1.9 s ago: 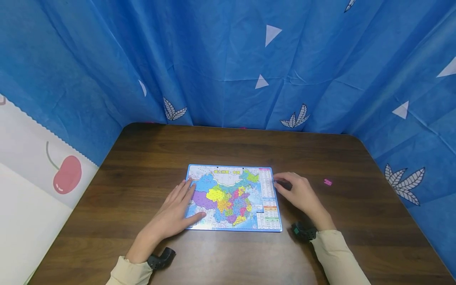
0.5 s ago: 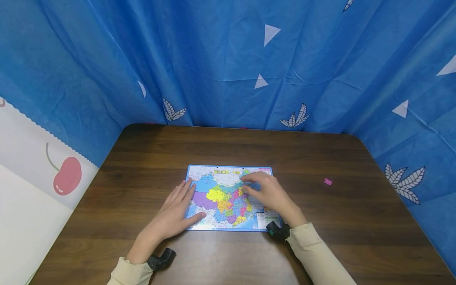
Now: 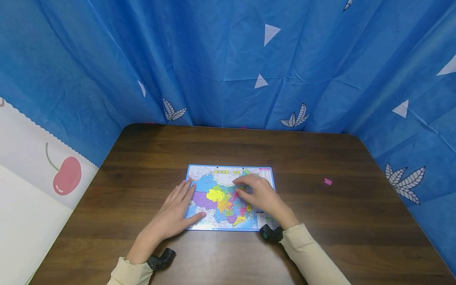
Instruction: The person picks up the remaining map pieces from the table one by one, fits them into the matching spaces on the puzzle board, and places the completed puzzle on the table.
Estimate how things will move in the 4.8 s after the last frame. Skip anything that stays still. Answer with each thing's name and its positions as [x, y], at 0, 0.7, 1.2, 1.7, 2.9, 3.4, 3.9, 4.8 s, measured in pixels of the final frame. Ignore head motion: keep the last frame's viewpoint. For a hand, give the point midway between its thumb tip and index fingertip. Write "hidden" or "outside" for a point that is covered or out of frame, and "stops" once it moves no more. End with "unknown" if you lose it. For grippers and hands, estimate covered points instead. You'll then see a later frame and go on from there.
small blue map piece: [234, 186] [228, 192] [228, 194] [228, 195] hidden hidden [229, 195] [229, 195]
right hand: [234, 189] [226, 195] [226, 200] [227, 202] [228, 203] [229, 203] [237, 198] [264, 187]

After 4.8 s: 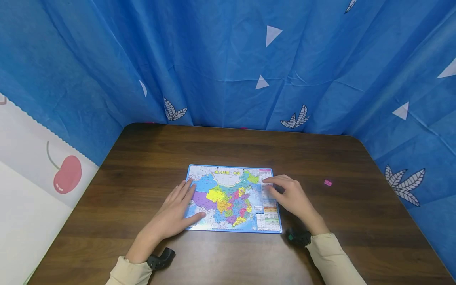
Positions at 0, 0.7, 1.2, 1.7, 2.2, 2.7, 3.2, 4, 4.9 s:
right hand: [265, 187] [285, 182] [295, 179] [303, 177] [314, 176] [320, 177] [322, 179] [324, 180] [327, 180]

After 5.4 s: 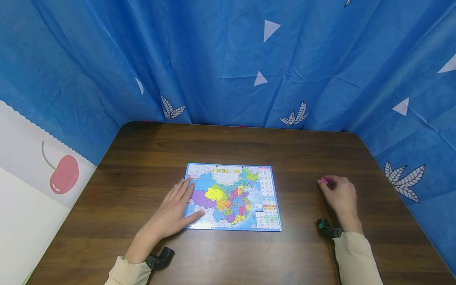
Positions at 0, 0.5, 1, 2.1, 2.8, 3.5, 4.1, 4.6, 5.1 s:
small pink map piece: [323, 181] [317, 181] [318, 180] [306, 172] [294, 171] [282, 173] [270, 176] [262, 180] [256, 182]
right hand: [324, 181] [321, 180] [320, 180] [307, 173] [294, 172] [281, 174] [269, 179] [260, 182] [255, 185]

